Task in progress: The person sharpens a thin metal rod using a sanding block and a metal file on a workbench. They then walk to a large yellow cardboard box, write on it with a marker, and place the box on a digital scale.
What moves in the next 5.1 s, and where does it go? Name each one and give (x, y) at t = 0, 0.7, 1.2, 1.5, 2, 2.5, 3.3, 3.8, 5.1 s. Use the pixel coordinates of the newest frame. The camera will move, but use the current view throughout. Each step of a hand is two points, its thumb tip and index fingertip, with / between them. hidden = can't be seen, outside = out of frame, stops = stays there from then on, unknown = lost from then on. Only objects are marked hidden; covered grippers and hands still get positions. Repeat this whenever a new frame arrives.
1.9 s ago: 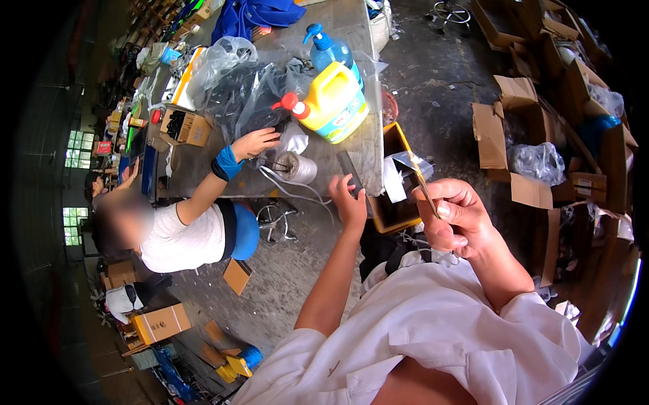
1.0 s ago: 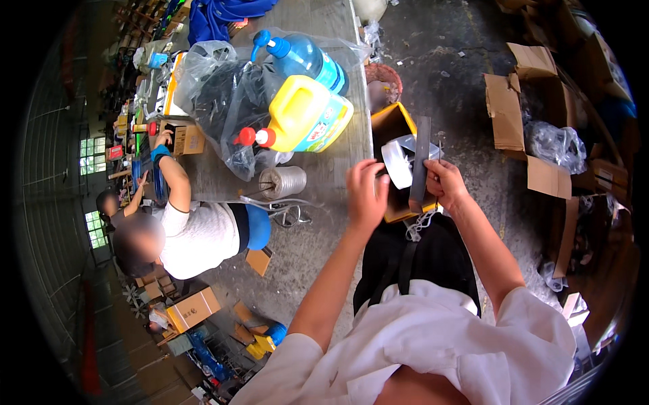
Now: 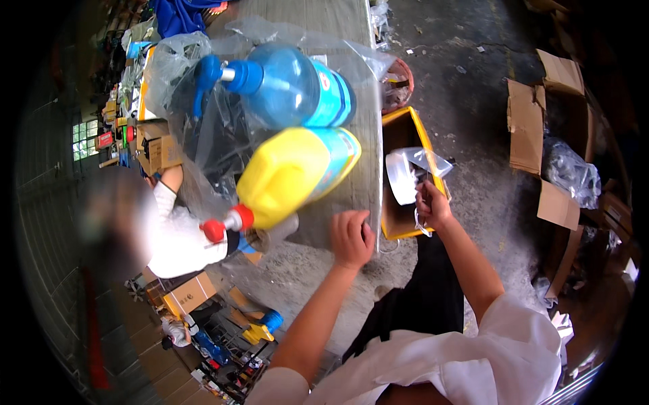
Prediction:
white plastic string: (420, 215) (439, 219) (372, 246) (305, 244) (335, 286) (348, 284) hidden hidden (243, 292)
left hand: (367, 225)/(366, 212) (372, 360)/(379, 347) (289, 404)/(285, 390) (271, 389)/(276, 387) (287, 390)/(295, 393) outside outside (238, 373)/(239, 370) (210, 360)/(211, 359)
right hand: (427, 182)/(419, 189) (353, 355)/(345, 354) (268, 404)/(276, 400) (242, 399)/(239, 393) (131, 297)/(101, 278) (268, 382)/(269, 378) (213, 354)/(221, 355) (226, 374)/(229, 372) (163, 291)/(162, 289)

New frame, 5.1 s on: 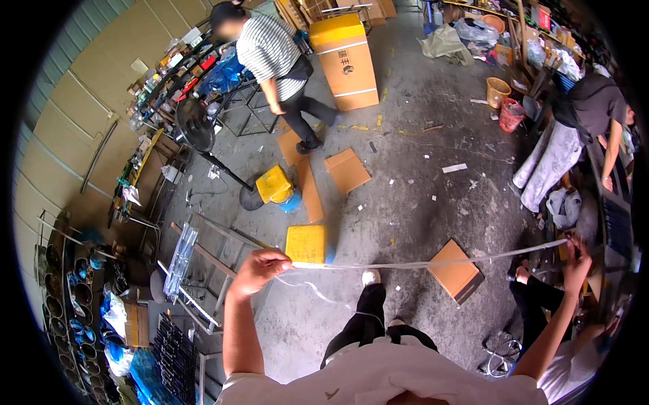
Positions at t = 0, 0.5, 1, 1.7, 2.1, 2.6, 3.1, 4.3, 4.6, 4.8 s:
thin metal rod: hidden hidden hidden (492, 61) (503, 43) (526, 48) (546, 55) (562, 86) stops
white plastic string: (406, 265) (384, 158) (453, 134) (474, 74) (488, 57) (509, 55) (530, 57) (553, 82) stops
left hand: (289, 265)/(291, 265) (270, 140)/(269, 143) (384, 86)/(385, 85) (481, 67)/(483, 63) (493, 53)/(493, 56) (514, 51)/(514, 54) (536, 52)/(535, 55) (536, 60)/(535, 61) stops
right hand: (572, 243)/(573, 238) (584, 187)/(587, 189) (519, 138)/(519, 138) (487, 61)/(480, 60) (498, 41)/(493, 43) (522, 45)/(518, 45) (538, 51)/(535, 52) (576, 90)/(577, 90) (578, 89)/(579, 90) (581, 81)/(583, 83)

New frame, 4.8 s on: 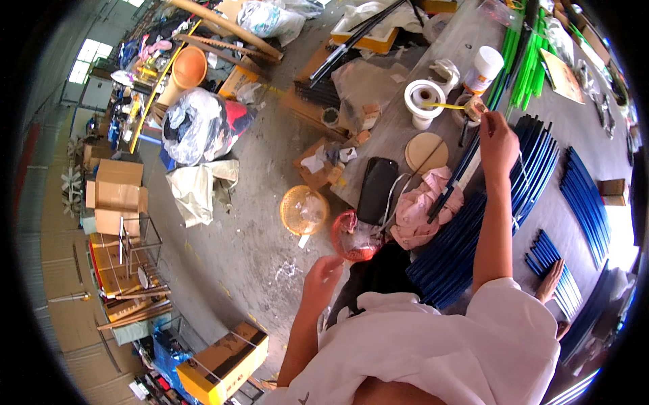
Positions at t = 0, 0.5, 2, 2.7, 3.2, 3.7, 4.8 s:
black marker pen: hidden (480, 129) (241, 392) (234, 391) (229, 389) outside outside
left hand: (340, 269)/(340, 261) (331, 284)/(329, 276) (245, 402)/(244, 399) outside outside outside outside
right hand: (481, 116)/(487, 113) (478, 128)/(476, 123) (248, 397)/(247, 399) (230, 390)/(230, 389) (236, 393)/(237, 393) outside outside

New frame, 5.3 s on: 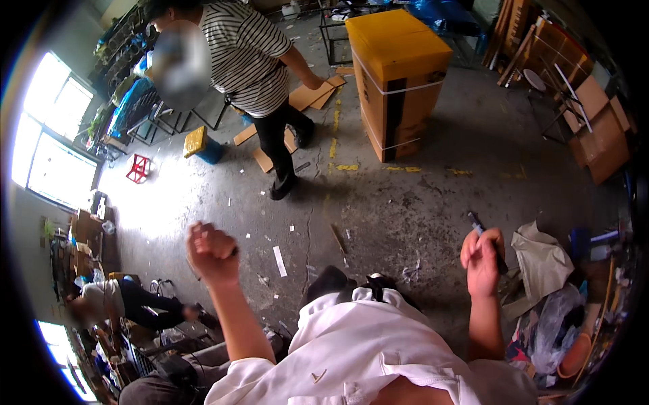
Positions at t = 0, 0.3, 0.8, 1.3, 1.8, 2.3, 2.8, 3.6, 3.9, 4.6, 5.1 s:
black marker pen: (488, 243) (480, 201) (439, 123) (365, 68) (388, 52) (391, 62) (374, 37) (345, 75) (346, 71) (351, 61) (351, 62)
black marker cap: (234, 250) (278, 232) (257, 153) (226, 108) hidden hidden hidden hidden hidden hidden hidden
left hand: (190, 227)/(198, 238) (255, 201)/(267, 202) (248, 133)/(254, 135) (225, 95)/(229, 95) (299, 39)/(302, 38) (368, 19)/(374, 15) (375, 27)/(382, 22) (366, 28)/(373, 27) stops
right hand: (487, 240)/(480, 247) (476, 193)/(467, 190) (431, 114)/(429, 114) (359, 72)/(358, 64) (381, 55)/(385, 47) (390, 65)/(393, 55) (374, 38)/(376, 33) (345, 76)/(345, 72) (349, 72)/(348, 67) (354, 61)/(352, 56) (353, 62)/(353, 58)

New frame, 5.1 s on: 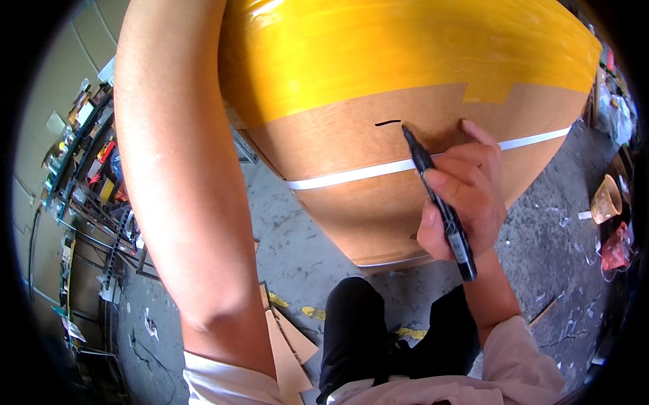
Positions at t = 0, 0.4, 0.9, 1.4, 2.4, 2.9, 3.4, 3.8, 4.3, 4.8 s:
black marker pen: (439, 202) (421, 222) (455, 203) (462, 217) (501, 210) (500, 204) (519, 189) (526, 192) (528, 182) (547, 193)
right hand: (422, 201)/(427, 182) (415, 208)/(414, 190) (455, 194)/(456, 176) (454, 196)/(453, 177) (482, 181)/(486, 174) (496, 188)/(495, 169) (510, 185)/(509, 168) (523, 180)/(519, 163) (527, 172)/(529, 153) (540, 178)/(541, 161)

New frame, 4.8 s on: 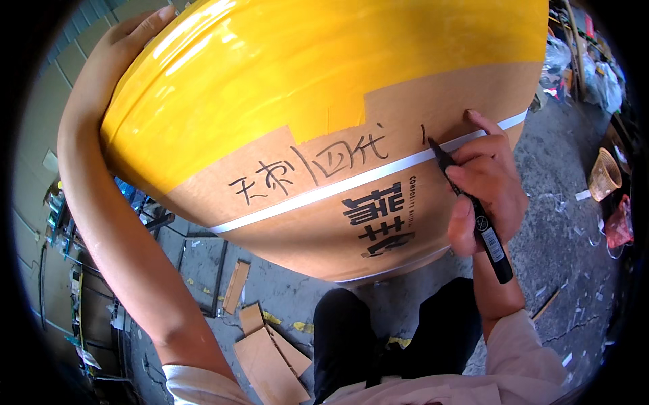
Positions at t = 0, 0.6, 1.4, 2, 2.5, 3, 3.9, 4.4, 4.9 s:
black marker pen: (471, 211) (476, 206) (519, 172) (510, 185) (494, 237) (427, 276) (369, 303) (425, 298) (464, 275)
right hand: (460, 192)/(457, 171) (469, 181)/(467, 164) (506, 154)/(512, 141) (502, 165)/(506, 152) (485, 232)/(487, 215) (416, 270)/(413, 260) (367, 299)/(359, 293) (420, 288)/(422, 280) (452, 267)/(450, 265)

